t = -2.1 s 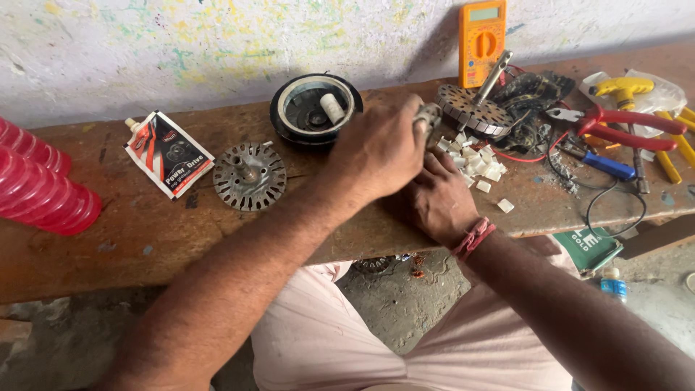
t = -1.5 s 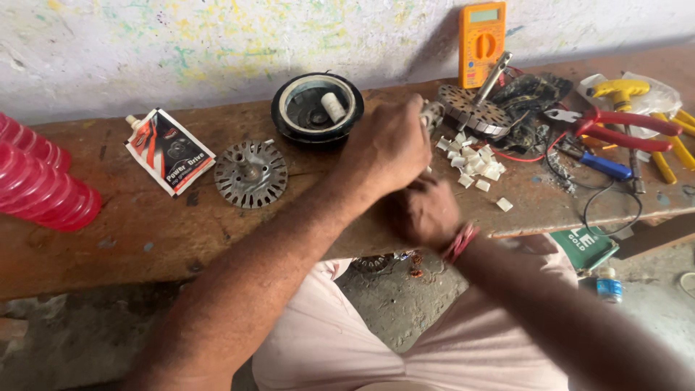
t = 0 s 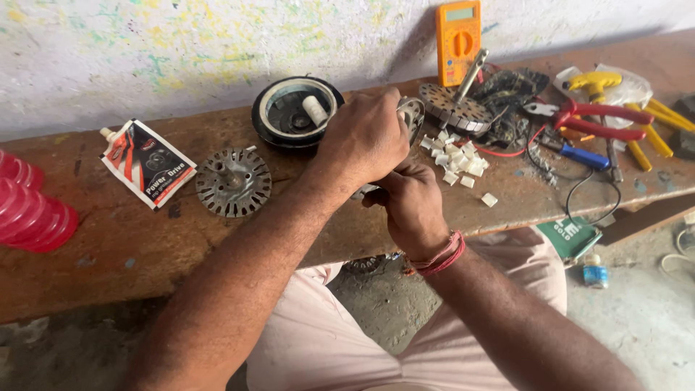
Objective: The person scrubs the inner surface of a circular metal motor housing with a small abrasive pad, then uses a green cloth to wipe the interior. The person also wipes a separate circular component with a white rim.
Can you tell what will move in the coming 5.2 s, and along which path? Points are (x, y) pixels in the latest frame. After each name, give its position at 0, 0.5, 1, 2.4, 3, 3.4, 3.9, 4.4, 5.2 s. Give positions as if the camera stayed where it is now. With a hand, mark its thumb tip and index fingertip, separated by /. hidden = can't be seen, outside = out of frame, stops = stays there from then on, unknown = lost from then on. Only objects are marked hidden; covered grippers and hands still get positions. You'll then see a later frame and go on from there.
round grey metal motor housing cover: (393, 139) (392, 134) (394, 130) (389, 134) (390, 139) (389, 137) (384, 142) (376, 171) (361, 149)
left hand: (396, 118)/(389, 107) (396, 118)/(387, 106) (397, 118)/(386, 105) (391, 120)/(382, 106) (392, 116)/(384, 101) (391, 118)/(382, 107) (381, 139)/(377, 117) (351, 163)/(360, 141) (343, 148)/(334, 114)
right hand: (372, 193)/(362, 183) (373, 175)/(364, 176) (388, 174)/(372, 163) (375, 174)/(367, 178) (390, 188)/(377, 168) (368, 176)/(360, 173) (428, 171)/(416, 168) (451, 172)/(444, 174) (454, 167)/(444, 172)

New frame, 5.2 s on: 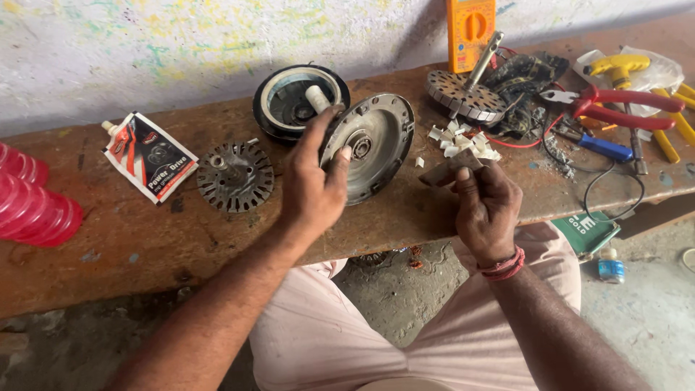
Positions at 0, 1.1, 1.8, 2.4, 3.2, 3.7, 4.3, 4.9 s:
round grey metal motor housing cover: (367, 148) (384, 150) (401, 141) (402, 141) (399, 141) stops
green-backed sandpaper strip: (450, 171) (400, 138) hidden hidden hidden hidden hidden (416, 135)
left hand: (349, 147)/(339, 112) (387, 128)/(382, 106) (407, 118)/(392, 102) (409, 118)/(392, 106) (412, 113)/(395, 101) (412, 116)/(395, 111) (406, 113)/(392, 110) (403, 115)/(388, 104)
right hand: (464, 167)/(454, 172) (399, 185)/(384, 166) (381, 187)/(372, 179) (391, 183)/(378, 175) (405, 175)/(395, 160) (403, 185)/(391, 169) (411, 183)/(392, 157) (407, 183)/(390, 171)

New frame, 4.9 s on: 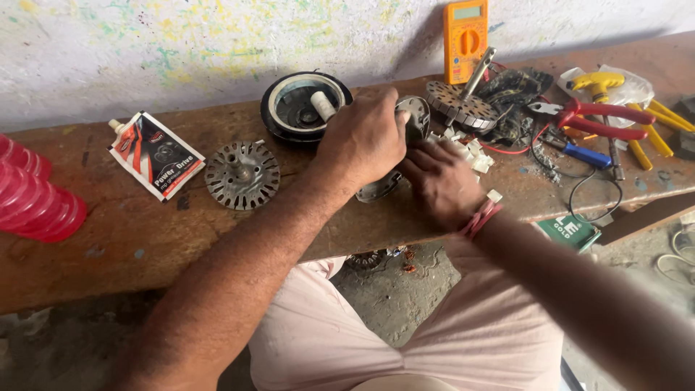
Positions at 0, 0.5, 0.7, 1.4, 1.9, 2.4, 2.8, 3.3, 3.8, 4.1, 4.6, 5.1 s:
round grey metal motor housing cover: (395, 146) (392, 151) (396, 149) (399, 140) (404, 144) (403, 141) (404, 139) (401, 141) (397, 147) (404, 151) (403, 178) (378, 151)
green-backed sandpaper strip: (415, 137) (419, 139) hidden hidden hidden hidden (385, 199) (413, 186) (443, 172) (468, 160) (473, 157) (477, 155)
left hand: (402, 118)/(388, 108) (401, 118)/(386, 112) (404, 118)/(390, 114) (407, 116)/(395, 102) (408, 118)/(394, 109) (408, 122)/(393, 116) (408, 121)/(394, 111) (407, 126)/(393, 115) (392, 137)/(386, 111) (379, 146)/(389, 126) (391, 176)/(398, 157) (351, 133)/(345, 128)
right hand: (406, 181)/(391, 170) (419, 180)/(408, 165) (391, 191)/(379, 184) (399, 188)/(389, 171) (390, 185)/(381, 181) (386, 185)/(380, 180) (378, 185)/(378, 186) (374, 180)/(371, 176) (417, 175)/(403, 163) (460, 166)/(458, 164) (467, 160)/(465, 159) (472, 155)/(473, 158)

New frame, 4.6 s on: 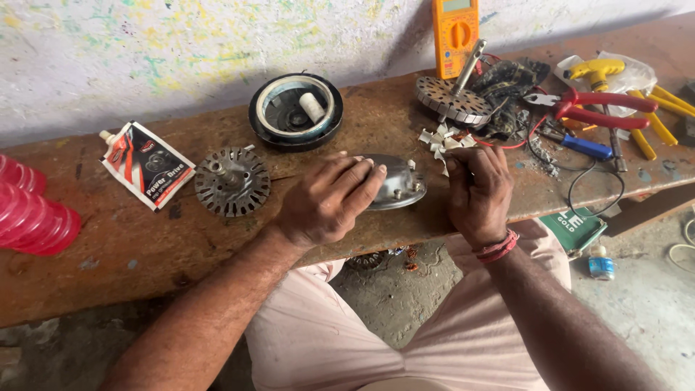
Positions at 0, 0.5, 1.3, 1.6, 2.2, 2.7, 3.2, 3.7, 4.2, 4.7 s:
round grey metal motor housing cover: (380, 182) (362, 153) (397, 130) (391, 123) (391, 123) (391, 123) (391, 123) (384, 134) (352, 120) (360, 108)
green-backed sandpaper strip: (458, 155) (462, 153) (455, 165) (433, 178) (414, 189) (419, 191) stops
dark dirty rag: (507, 95) (507, 95) (507, 95) (507, 95) (507, 95) (501, 92) (509, 65) (454, 124) (386, 109) (369, 108)
left hand: (373, 179)/(378, 160) (335, 134)/(330, 129) (373, 141)/(346, 117) (339, 147)/(323, 129) (379, 166)/(371, 139) (372, 155)/(362, 134) (373, 155)/(359, 154) (364, 142)/(348, 120) (355, 128)/(343, 97) (359, 98)/(370, 84)
right hand: (453, 159)/(451, 157) (458, 154)/(459, 156) (455, 164)/(454, 163) (437, 186)/(431, 173) (420, 193)/(427, 169) (494, 102)/(485, 76) (535, 54)/(539, 56) (488, 130)/(472, 117) (386, 118)/(398, 99) (372, 137)/(354, 107)

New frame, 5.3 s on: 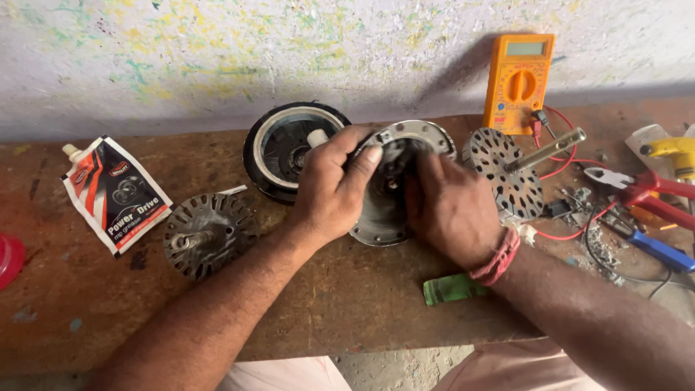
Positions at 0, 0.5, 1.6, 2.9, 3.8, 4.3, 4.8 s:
round grey metal motor housing cover: (395, 182) (396, 182) (386, 181) (377, 182) (379, 165) (379, 167) (378, 171)
dark dirty rag: (404, 165) (388, 183) (378, 181) (373, 210) (382, 209) (384, 206) (404, 158)
left hand: (379, 149)/(388, 136) (379, 143)/(391, 142) (370, 130)/(374, 135) (364, 136)/(362, 141) (380, 139)/(370, 139) (379, 137)/(368, 140) (377, 133)/(366, 141)
right hand: (410, 185)/(418, 170) (393, 225)/(371, 200) (394, 208)/(373, 178) (392, 242)/(385, 215) (385, 227)/(368, 207) (390, 215)/(371, 199) (408, 180)/(414, 167)

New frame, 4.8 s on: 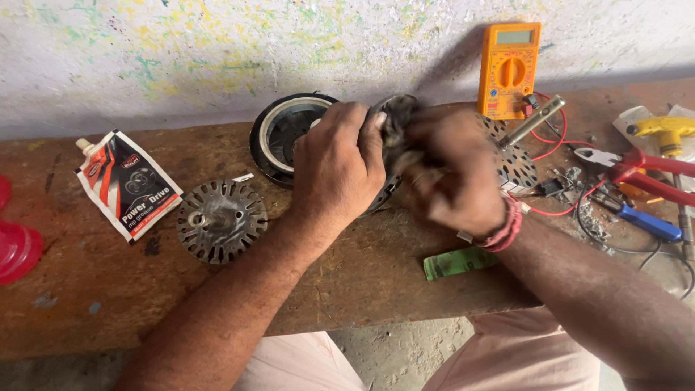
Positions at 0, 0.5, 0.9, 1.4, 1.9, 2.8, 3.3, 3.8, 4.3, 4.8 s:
dark dirty rag: (406, 141) (391, 160) (394, 148) (389, 140) (399, 120) (404, 118) (391, 178) (389, 133) (440, 143) (568, 155)
right hand: (411, 163)/(416, 149) (393, 161)/(390, 146) (384, 186)/(373, 152) (388, 166)/(395, 153) (407, 153)/(404, 130) (392, 158)/(395, 129) (404, 200)/(393, 173) (389, 173)/(391, 147) (488, 139)/(478, 117) (576, 158)/(607, 133)

